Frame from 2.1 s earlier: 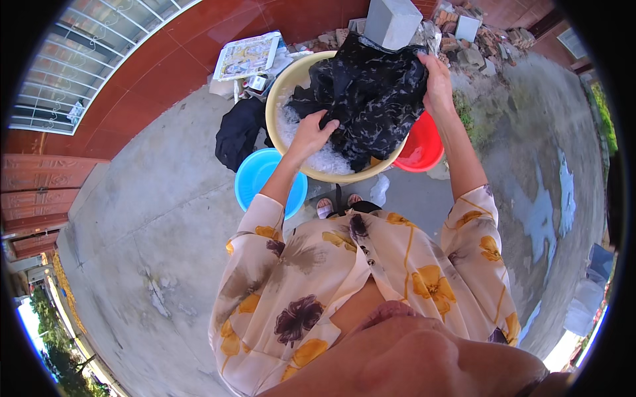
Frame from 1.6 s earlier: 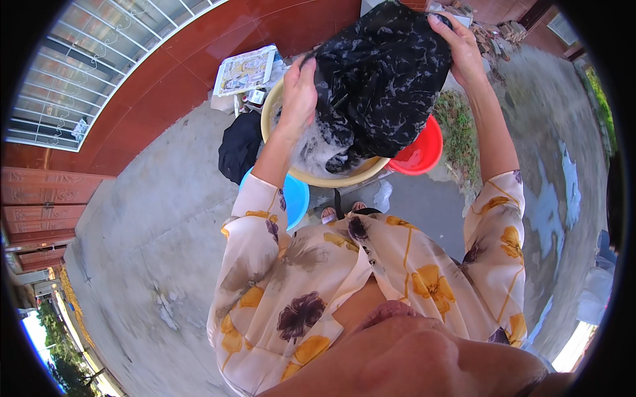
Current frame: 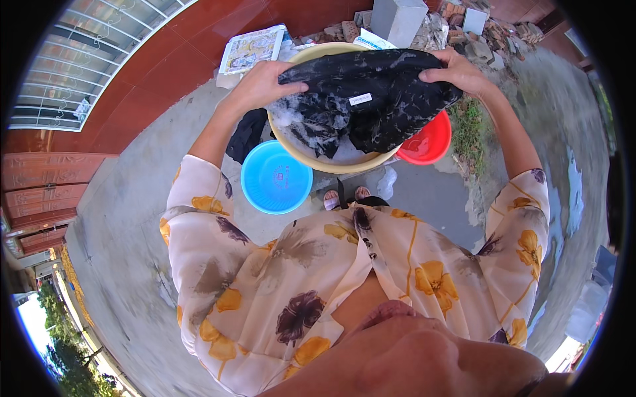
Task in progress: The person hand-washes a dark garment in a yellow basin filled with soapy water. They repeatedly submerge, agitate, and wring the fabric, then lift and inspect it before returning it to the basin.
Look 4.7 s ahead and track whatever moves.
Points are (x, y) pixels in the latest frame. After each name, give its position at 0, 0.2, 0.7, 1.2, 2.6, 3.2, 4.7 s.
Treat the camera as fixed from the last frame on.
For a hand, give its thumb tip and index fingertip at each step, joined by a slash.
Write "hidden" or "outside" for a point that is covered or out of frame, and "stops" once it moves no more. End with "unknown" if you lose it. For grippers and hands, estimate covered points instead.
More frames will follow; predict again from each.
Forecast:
wet black garment: (366, 99) (360, 97) (354, 83) (357, 83) (329, 73) (336, 86) (328, 98)
right hand: (420, 80)/(414, 74) (412, 62)/(407, 61) unknown

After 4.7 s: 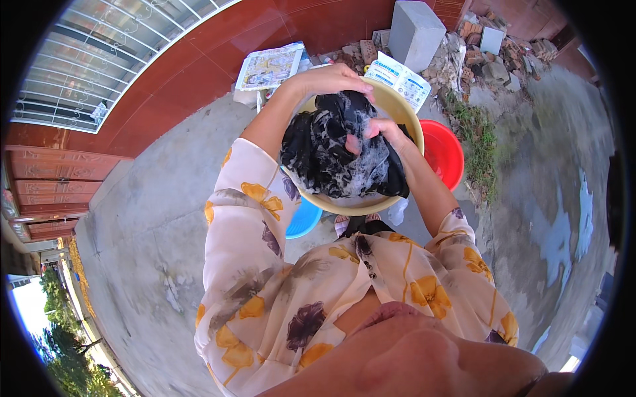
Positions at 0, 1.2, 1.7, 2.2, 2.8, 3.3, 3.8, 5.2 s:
wet black garment: (340, 144) (357, 159) (351, 139) (316, 132) (324, 108) (381, 131) (374, 119) (418, 123)
left hand: (367, 89)/(369, 101) (365, 90)/(357, 87) (287, 77)/(305, 76) (376, 174)/(416, 122) (326, 139)/(401, 120) (343, 96)/(365, 91) (370, 99)/(374, 114) (350, 75)/(383, 74)
right hand: (369, 131)/(347, 125) (326, 122)/(332, 116) (343, 94)/(339, 90) unknown

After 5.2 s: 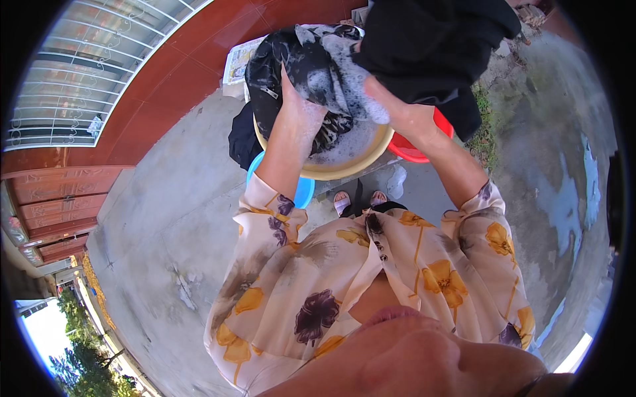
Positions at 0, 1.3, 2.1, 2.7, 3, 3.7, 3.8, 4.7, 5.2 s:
wet black garment: (363, 69) (355, 109) (359, 132) (360, 105) (347, 103) (353, 136) (353, 135) (349, 95) (359, 109)
left hand: (292, 41)/(324, 34) (344, 81)/(374, 85) (375, 133)/(360, 148) (258, 102)/(297, 115) (303, 130)/(352, 124) (307, 77)/(326, 86) (321, 79)/(328, 90) (327, 106)/(358, 95) (303, 83)/(325, 63)
right hand: (363, 87)/(356, 72) (410, 115)/(393, 101) (400, 119)/(379, 122) (368, 111)/(347, 120) (366, 115)/(344, 126) (366, 112)/(345, 125) (369, 113)/(348, 125) (384, 102)/(362, 108) (386, 126)/(363, 132)

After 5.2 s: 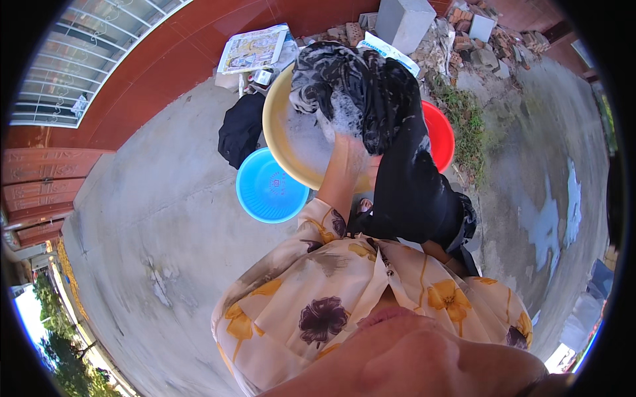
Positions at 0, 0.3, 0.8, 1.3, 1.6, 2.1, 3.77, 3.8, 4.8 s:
wet black garment: (386, 124) (386, 140) (390, 153) (393, 143) (391, 132) (375, 143) (360, 169) (361, 167) (371, 154)
left hand: (329, 85)/(354, 68) (327, 90)/(350, 82) (356, 103)/(368, 110) (361, 104)/(370, 113) (357, 91)/(367, 97) (368, 112)/(353, 116) (315, 120)/(329, 126) (318, 119)/(331, 126) (348, 119)/(349, 115)
right hand: (412, 146)/(388, 149) (400, 155)/(377, 162) (386, 144)/(364, 155) (389, 136)/(369, 146) (416, 122)/(389, 128) (367, 130)/(356, 126) (372, 155)/(355, 153) (371, 155)/(355, 152) (360, 128)/(350, 129)

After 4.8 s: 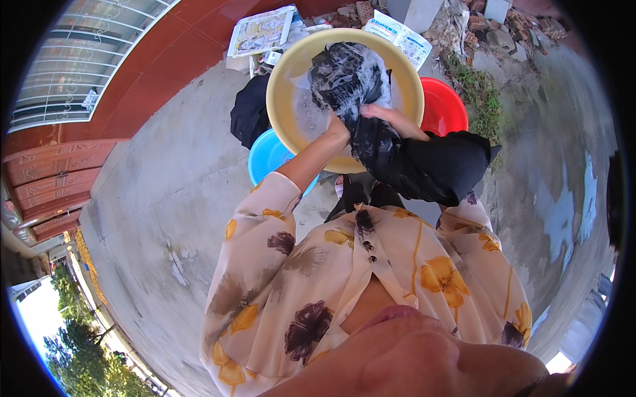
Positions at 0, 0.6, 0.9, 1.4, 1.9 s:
wet black garment: (378, 134) (392, 98) (382, 129) (370, 132) (381, 133)
left hand: (355, 99)/(357, 95) (305, 101)/(357, 107) (309, 82)/(339, 75) (329, 72)/(335, 70) (331, 81)/(334, 79)
right hand: (363, 108)/(355, 110) (388, 88)/(374, 85) (390, 112)/(373, 108) (360, 120)/(348, 114) (353, 112)/(351, 106)

